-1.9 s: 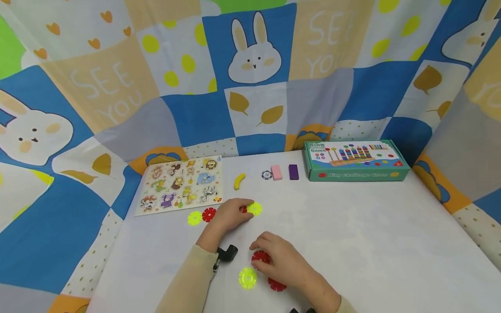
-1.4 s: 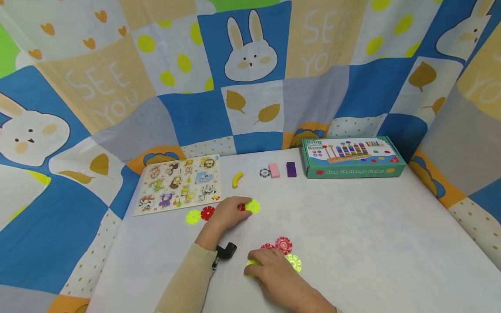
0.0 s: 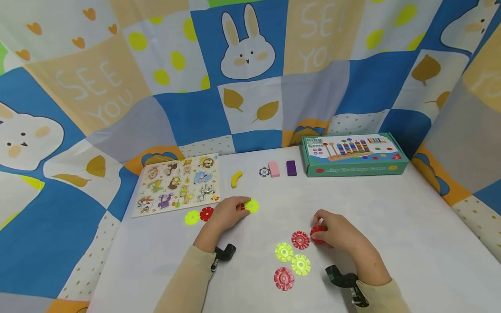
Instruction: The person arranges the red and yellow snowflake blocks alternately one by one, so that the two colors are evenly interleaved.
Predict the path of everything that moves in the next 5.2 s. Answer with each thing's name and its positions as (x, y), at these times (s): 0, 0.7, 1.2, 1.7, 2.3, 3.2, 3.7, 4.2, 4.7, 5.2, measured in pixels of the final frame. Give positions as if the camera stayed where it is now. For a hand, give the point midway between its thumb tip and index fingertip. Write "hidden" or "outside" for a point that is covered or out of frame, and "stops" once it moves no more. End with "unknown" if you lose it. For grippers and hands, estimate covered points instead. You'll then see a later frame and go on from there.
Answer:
red snowflake block: (319, 234) (294, 179) (265, 183) (268, 198) (267, 202) stops
left hand: (252, 207) (252, 207) (252, 207) (252, 207) (252, 206) (264, 204) stops
right hand: (313, 233) (294, 179) (266, 183) (267, 198) (269, 204) (270, 204) (274, 205) (273, 198) (269, 208) (283, 260)

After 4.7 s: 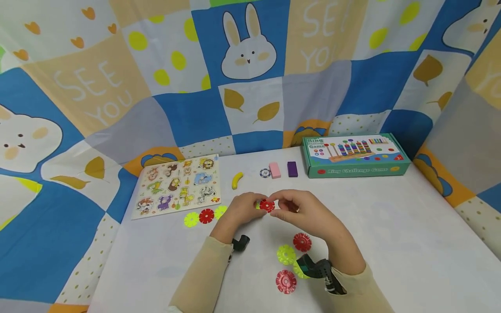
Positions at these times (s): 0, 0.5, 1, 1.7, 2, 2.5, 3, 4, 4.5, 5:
yellow snowflake block: (301, 269) (301, 269) (303, 267) (306, 269) (309, 272) (326, 251) (324, 198) (288, 192) (284, 200) (282, 202)
right hand: (271, 210) (285, 263) (302, 273) (309, 271) (307, 267) (326, 247) (327, 193) (289, 190) (287, 199) (287, 203)

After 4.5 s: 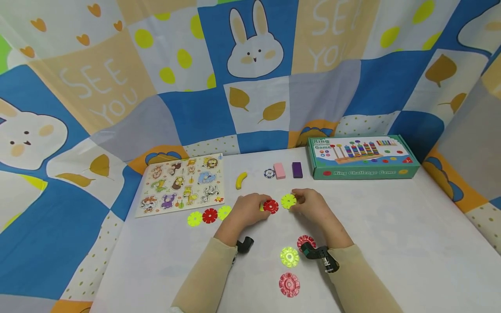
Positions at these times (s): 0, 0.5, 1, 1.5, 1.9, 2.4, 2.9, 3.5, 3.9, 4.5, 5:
red snowflake block: (306, 243) (306, 243) (306, 243) (306, 243) (306, 243) (307, 245) (306, 246) (309, 247) (329, 209) (320, 185) (304, 200)
left hand: (272, 208) (274, 207) (285, 204) (287, 205) stops
right hand: (292, 201) (292, 204) (293, 205) (297, 199) (302, 207) (308, 245) (305, 249) (305, 242) (327, 203) (317, 183) (304, 199)

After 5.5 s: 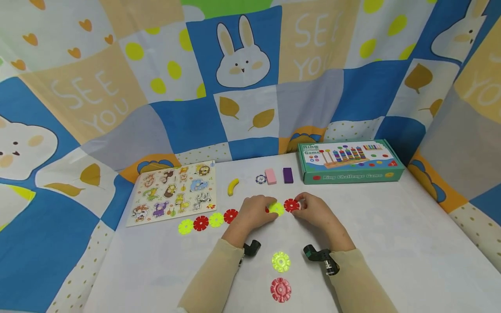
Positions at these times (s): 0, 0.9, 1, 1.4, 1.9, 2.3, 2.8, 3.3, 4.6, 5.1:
yellow snowflake block: (281, 262) (281, 262) (281, 262) (281, 262) (281, 260) (283, 256) (301, 216) (316, 191) (306, 204) (305, 203)
left hand: (279, 209) (294, 208) (294, 208) (294, 208) (294, 207) (294, 208) (294, 208) (294, 208) (295, 204) (306, 204)
right hand: (296, 208) (298, 203) (298, 204) (288, 245) (280, 263) (281, 260) (299, 214) (315, 189) (311, 204) (312, 205)

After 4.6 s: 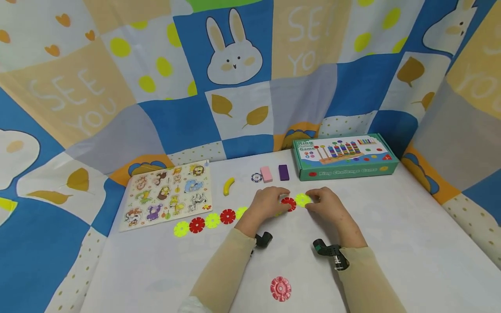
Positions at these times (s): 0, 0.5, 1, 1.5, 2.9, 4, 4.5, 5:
red snowflake block: (281, 289) (281, 289) (281, 289) (281, 289) (311, 223) (320, 197) stops
left hand: (292, 202) (303, 202) stops
right hand: (308, 201) (309, 202) (311, 199) (286, 260) (311, 223) (321, 196) stops

